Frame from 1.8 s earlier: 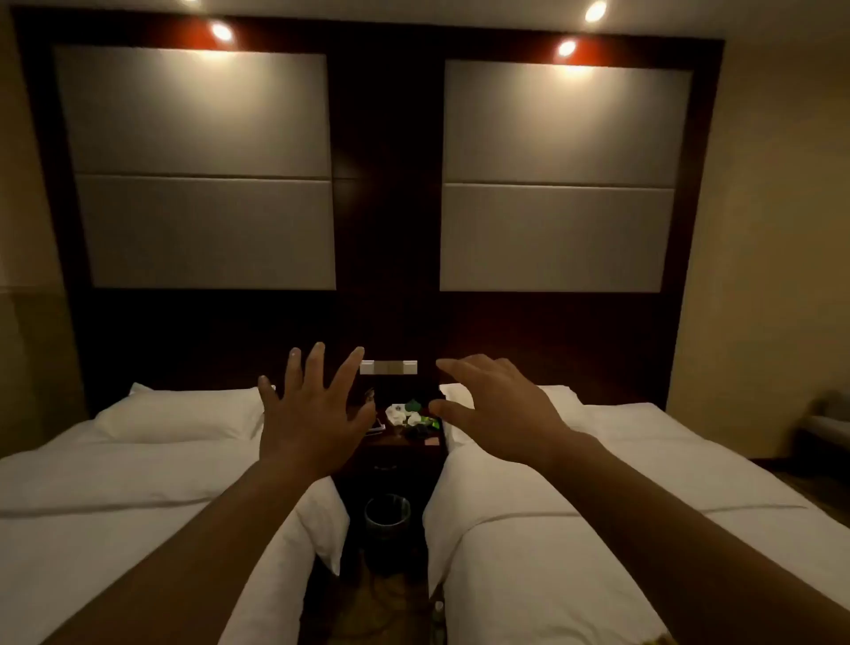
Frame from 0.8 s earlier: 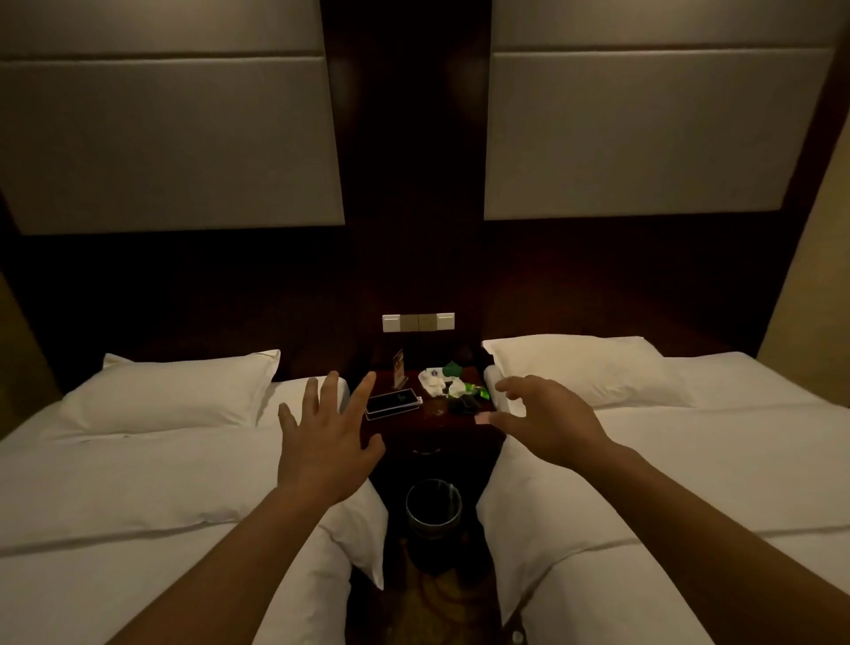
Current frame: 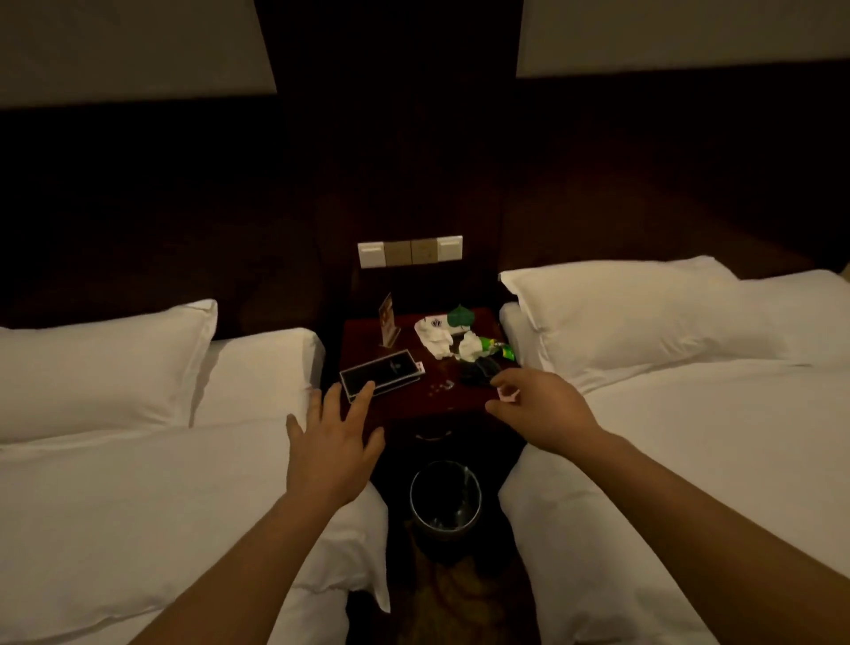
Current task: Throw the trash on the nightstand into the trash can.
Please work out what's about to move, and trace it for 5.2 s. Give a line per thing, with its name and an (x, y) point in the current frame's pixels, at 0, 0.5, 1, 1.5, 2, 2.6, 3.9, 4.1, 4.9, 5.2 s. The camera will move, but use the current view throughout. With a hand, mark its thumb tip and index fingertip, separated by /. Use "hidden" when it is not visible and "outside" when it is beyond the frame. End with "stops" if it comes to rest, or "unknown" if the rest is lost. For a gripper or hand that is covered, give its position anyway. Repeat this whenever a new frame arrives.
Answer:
crumpled white tissue: (469, 347) (469, 347) (469, 347) (462, 350) (434, 363) (433, 443) stops
small crumpled white tissue: (440, 347) (440, 347) (440, 347) (440, 347) (440, 347) (440, 347) (435, 384) (437, 443) stops
green snack wrapper: (495, 348) (495, 348) (495, 348) (495, 348) (495, 348) (495, 348) (495, 348) (495, 348) (495, 348) (474, 352)
left hand: (378, 424)/(365, 377) (384, 417)/(378, 391) (410, 366)/(408, 352) (411, 365)/(404, 353) stops
right hand: (484, 402)/(489, 379) (449, 395)/(455, 396) (459, 354)/(460, 348) (472, 351)/(470, 343) (445, 366)/(442, 365) (447, 440)/(439, 439) (436, 391)/(439, 387) (440, 443)/(436, 440) (477, 345)/(487, 330) (481, 353)/(485, 343)

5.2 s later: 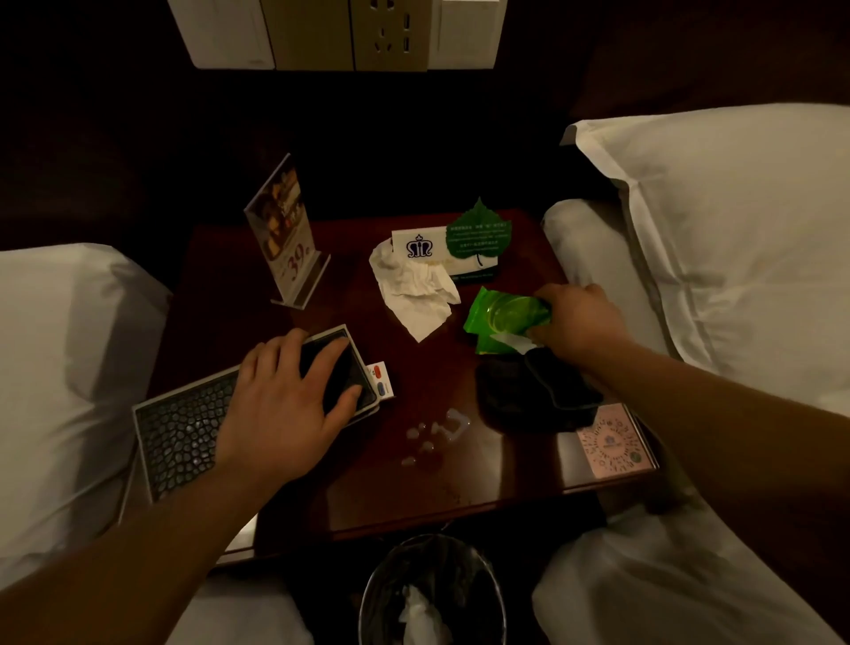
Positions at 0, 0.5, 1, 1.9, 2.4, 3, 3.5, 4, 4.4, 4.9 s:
large white tissue: (414, 289) (414, 289) (414, 289) (414, 289) (411, 287) (456, 372) (439, 628) (394, 606) stops
green snack wrapper: (507, 321) (466, 366) (410, 614) (407, 604) (407, 604) (407, 604) (407, 604) (429, 632) outside hidden
black hotel folder: (250, 412) (250, 412) (250, 412) (250, 412) (250, 412) (250, 412) (250, 412) (250, 412) (278, 400) (260, 412)
left hand: (350, 385)/(329, 346) (350, 385)/(329, 345) (351, 385)/(331, 344) (350, 385)/(329, 348) (350, 384)/(330, 349) (350, 383)/(329, 346) (351, 384)/(329, 344) (352, 387)/(338, 339) (262, 483)/(263, 346) (247, 499)/(237, 370)
right hand: (531, 330)/(537, 302) (485, 399)/(493, 353) (431, 636)/(432, 576) (426, 295)/(427, 255) (449, 307)/(450, 312) (487, 380)/(469, 372) (485, 605)/(458, 612) (431, 627)/(411, 592) (428, 579)/(389, 550) (456, 341)/(433, 322)

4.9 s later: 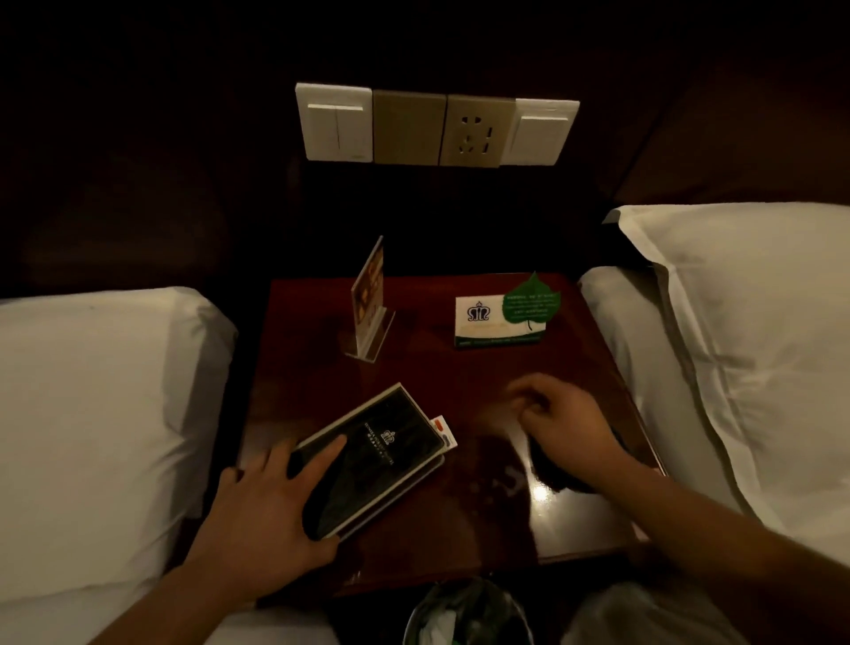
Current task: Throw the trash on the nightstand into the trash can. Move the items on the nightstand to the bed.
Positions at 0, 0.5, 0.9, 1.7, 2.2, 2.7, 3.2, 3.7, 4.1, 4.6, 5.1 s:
black hotel folder: (352, 465) (353, 489) (354, 500) (311, 508) (174, 632) outside hidden hidden hidden hidden hidden
white card with green leaf: (505, 315) (490, 313) (496, 333) (468, 375) (342, 441) outside outside outside outside outside outside
left hand: (344, 546)/(338, 428) (350, 497)/(305, 451) (356, 516)/(315, 501) (333, 529)/(318, 493) outside/(167, 619) outside unknown
right hand: (523, 411)/(504, 393) (506, 330)/(496, 280) (507, 325)/(503, 304) (473, 362)/(474, 341) (348, 426)/(339, 400) outside unknown

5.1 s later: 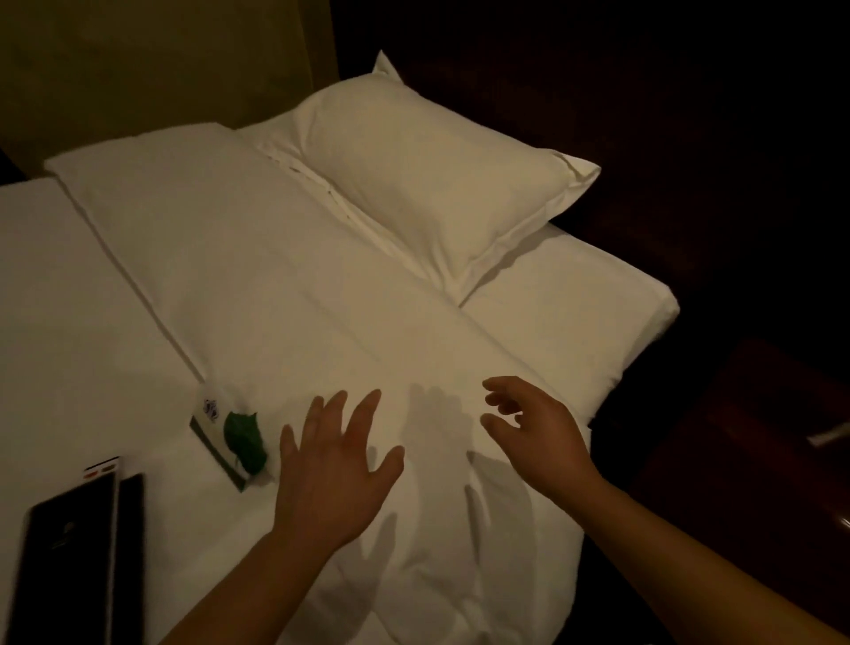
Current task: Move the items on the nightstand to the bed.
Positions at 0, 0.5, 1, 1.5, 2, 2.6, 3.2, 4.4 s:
acrylic advertising stand: (830, 434) (830, 434) (830, 434) (842, 421) outside (676, 429) (388, 447) (192, 497)
left hand: (396, 446)/(370, 384) (649, 457)/(606, 386) (823, 511)/(773, 445) (812, 497)/(779, 440) (786, 482)/(744, 421) (704, 426)/(706, 445) (368, 459)/(375, 478) (159, 528)/(141, 484)
right hand: (484, 416)/(481, 384) (732, 448)/(731, 415) outside outside outside (798, 391)/(801, 372) (456, 416)/(450, 390) (236, 466)/(235, 446)

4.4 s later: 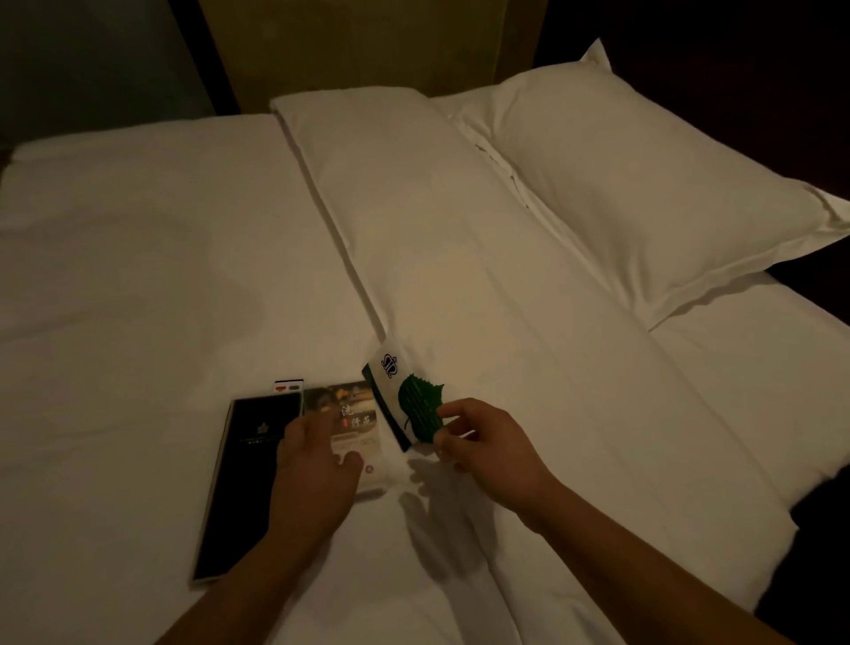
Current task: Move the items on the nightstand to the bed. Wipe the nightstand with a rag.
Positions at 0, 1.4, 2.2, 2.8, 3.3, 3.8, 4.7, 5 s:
left hand: (348, 462)/(336, 415) outside outside outside outside outside outside outside
right hand: (439, 434)/(436, 412) outside outside outside outside outside outside outside

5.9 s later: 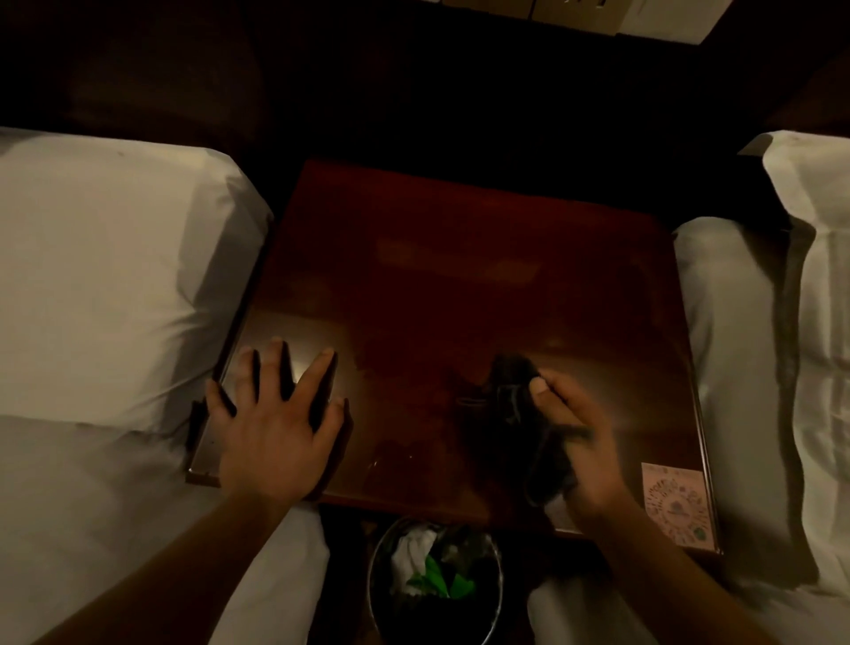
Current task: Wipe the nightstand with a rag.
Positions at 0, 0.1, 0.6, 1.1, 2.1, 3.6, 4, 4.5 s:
dark rag: (518, 423) (514, 424) (470, 468) (433, 398) (183, 393) (494, 359) (303, 434) (85, 533)
left hand: (335, 398)/(323, 353) (336, 397)/(324, 354) (336, 395)/(325, 354) (323, 395)/(312, 359) (123, 384)/(177, 366) (355, 404)/(354, 357) (241, 461)/(241, 418) outside
right hand: (531, 381)/(513, 377) (550, 387)/(537, 370) (447, 516)/(452, 450) (413, 418)/(435, 372) (197, 417)/(194, 370) (470, 380)/(486, 345) (307, 492)/(305, 432) (95, 544)/(51, 518)

